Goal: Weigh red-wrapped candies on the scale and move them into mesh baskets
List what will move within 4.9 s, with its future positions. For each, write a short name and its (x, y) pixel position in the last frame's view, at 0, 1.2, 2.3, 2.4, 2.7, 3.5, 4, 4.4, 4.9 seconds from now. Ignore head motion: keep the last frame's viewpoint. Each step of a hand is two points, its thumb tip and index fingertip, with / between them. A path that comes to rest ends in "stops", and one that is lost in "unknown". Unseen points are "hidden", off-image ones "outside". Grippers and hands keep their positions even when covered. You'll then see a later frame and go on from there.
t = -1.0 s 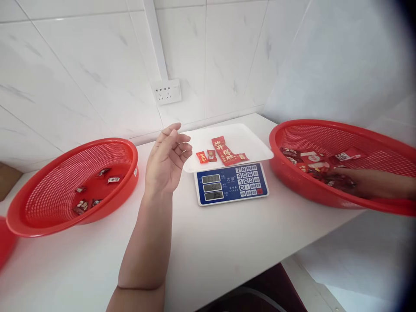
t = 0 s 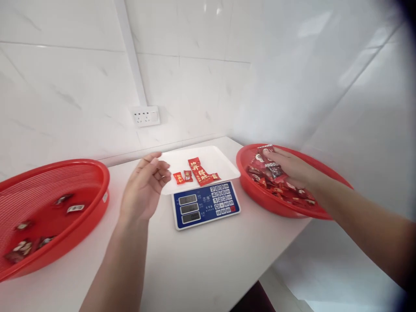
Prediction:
dark red COCO candy packet: (271, 165) (203, 171) stops
maroon candy packet with white label: (261, 157) (170, 163) (214, 149) (215, 152) (214, 159) (208, 162) (212, 162) stops
left hand: (159, 159)/(160, 155) (173, 165)/(169, 157) (170, 164)/(157, 147) (171, 165)/(160, 150) (174, 167)/(164, 153) (177, 168)/(166, 153) (168, 163)/(159, 149) (178, 177)/(188, 171) (195, 187)/(197, 181)
right hand: (262, 151)/(259, 157) (212, 165)/(206, 149) (219, 149)/(218, 150) (217, 152)/(216, 153) (208, 161)/(207, 157) (209, 164)/(206, 161) (261, 127)/(253, 142) (243, 134)/(238, 142) (213, 158)/(209, 154)

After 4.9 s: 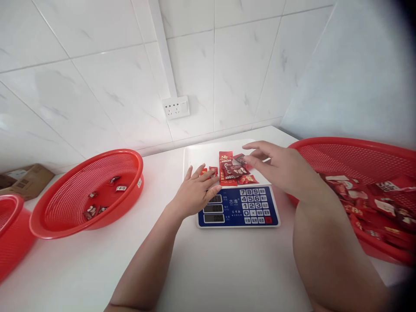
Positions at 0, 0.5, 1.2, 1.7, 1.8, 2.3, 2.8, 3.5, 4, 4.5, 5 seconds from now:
long red candy packet with gold lettering: (226, 166) (226, 166) (225, 162) (224, 153) stops
small orange-red candy: (203, 172) (203, 172) (203, 172) (203, 172) (203, 172) (201, 182) (208, 183) (208, 183) (208, 183) (208, 183) (212, 170)
small dark red candy: (213, 171) hidden hidden (196, 168) (197, 168) (196, 167) (201, 167) (201, 167) (201, 167) (201, 167) hidden
red candy with gold print: (247, 179) (247, 179) (239, 178) (233, 177) (235, 176) (231, 180) stops
dark red COCO candy packet: (233, 169) (233, 169) (227, 168) (214, 167) (213, 166) (215, 169) stops
maroon candy packet with white label: (242, 161) (242, 161) (237, 165) (235, 167) (236, 167) (233, 165) (232, 164) (230, 163) (232, 162) (235, 160) (237, 159)
red mesh basket: hidden hidden hidden hidden hidden hidden (27, 222) (44, 209) (101, 194) (129, 183) (129, 183)
left hand: (220, 187)/(224, 180) (212, 179)/(213, 174) (224, 191)/(221, 176) (229, 196)/(223, 177) (227, 194)/(222, 177) (193, 179)/(200, 167) (206, 177)/(202, 165) (122, 185)/(109, 176) (160, 189)/(154, 174) (205, 185)/(202, 163) (211, 173)/(210, 168)
right hand: (245, 157)/(241, 150) (248, 175)/(237, 164) (235, 177)/(226, 169) (234, 176)/(229, 170) (235, 174)/(231, 169) (233, 168)/(230, 163) (229, 178)/(226, 158) (237, 167)/(233, 151) (221, 179)/(213, 164) (226, 164)/(221, 167) (235, 164)/(236, 167)

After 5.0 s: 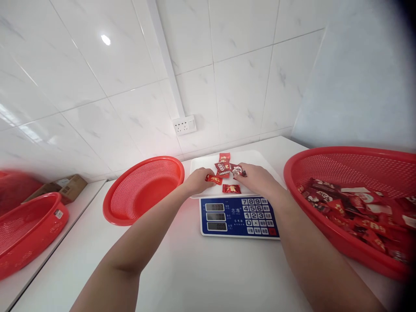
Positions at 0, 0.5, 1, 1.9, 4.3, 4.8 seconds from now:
small orange-red candy: (214, 179) (213, 180) (211, 181) hidden (149, 194) (149, 194)
maroon candy packet with white label: (238, 170) (240, 171) (228, 165) hidden hidden hidden
left hand: (214, 183)/(214, 179) (212, 187)/(210, 178) (217, 180)/(219, 166) (183, 177)/(178, 166) (185, 167)/(187, 160) (187, 169)/(188, 161)
right hand: (237, 175)/(238, 177) (237, 176)/(240, 176) (220, 166)/(221, 162) (231, 190)/(223, 184) unknown

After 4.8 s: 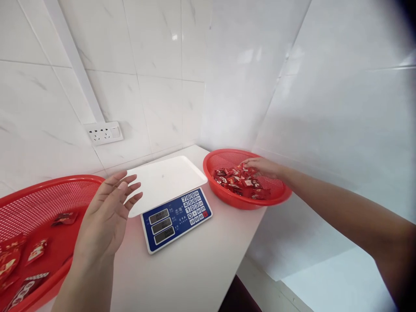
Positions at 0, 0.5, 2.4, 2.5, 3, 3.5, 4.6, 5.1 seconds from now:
small red candy with yellow print: hidden (164, 176) (167, 194) stops
small crimson candy: hidden (172, 183) (142, 204) stops
plain red candy packet: hidden hidden hidden hidden hidden (237, 168) (171, 183) (171, 183)
left hand: (125, 182)/(125, 174) (100, 182)/(101, 175) (124, 180)/(123, 175) (125, 181)/(123, 174) (126, 181)/(125, 175) (128, 185)/(127, 178) (117, 184)/(118, 177) (117, 183)/(115, 176)
right hand: (243, 167)/(240, 167) (167, 179)/(166, 178) (247, 188)/(243, 186) (246, 181)/(244, 182) (235, 195)/(231, 191) (225, 157)/(229, 163) (159, 173)/(157, 167) (217, 171)/(212, 166)

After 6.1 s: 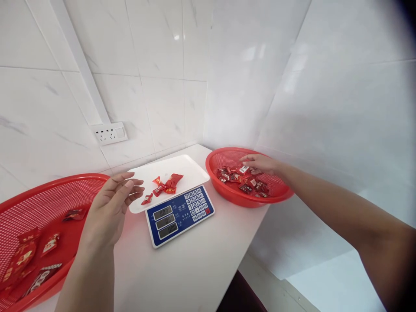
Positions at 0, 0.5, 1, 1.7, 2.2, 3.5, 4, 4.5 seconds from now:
red candy packet with white label: (244, 168) (209, 165) (164, 177) stops
left hand: (133, 180)/(132, 175) (132, 182)/(133, 177) (124, 180)/(127, 175) (119, 179)/(122, 175) (64, 182)/(63, 177) (147, 187)/(144, 182) (153, 188)/(150, 184) (150, 188)/(149, 182)
right hand: (241, 165)/(240, 162) (207, 160)/(205, 158) (167, 171)/(163, 163) (171, 156)/(168, 148) (207, 174)/(207, 168) (214, 174)/(210, 167) unknown

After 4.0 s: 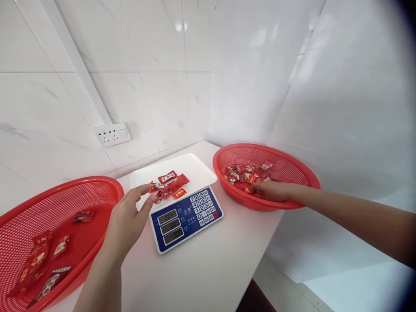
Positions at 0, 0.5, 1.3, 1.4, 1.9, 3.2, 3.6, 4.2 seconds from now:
bunch of red candy packets: hidden (256, 162) (166, 168) (180, 159) (178, 161) (196, 173) (204, 169) (190, 193)
dark red candy packet with black picture: hidden hidden (153, 168) (165, 162) (168, 170) (123, 179) (120, 179) (164, 180)
left hand: (155, 194)/(152, 188) (152, 194)/(151, 187) (139, 189)/(141, 183) (141, 192)/(142, 183) (153, 194)/(156, 186) (111, 187)/(109, 187) (110, 187)/(106, 188) (142, 192)/(144, 186)

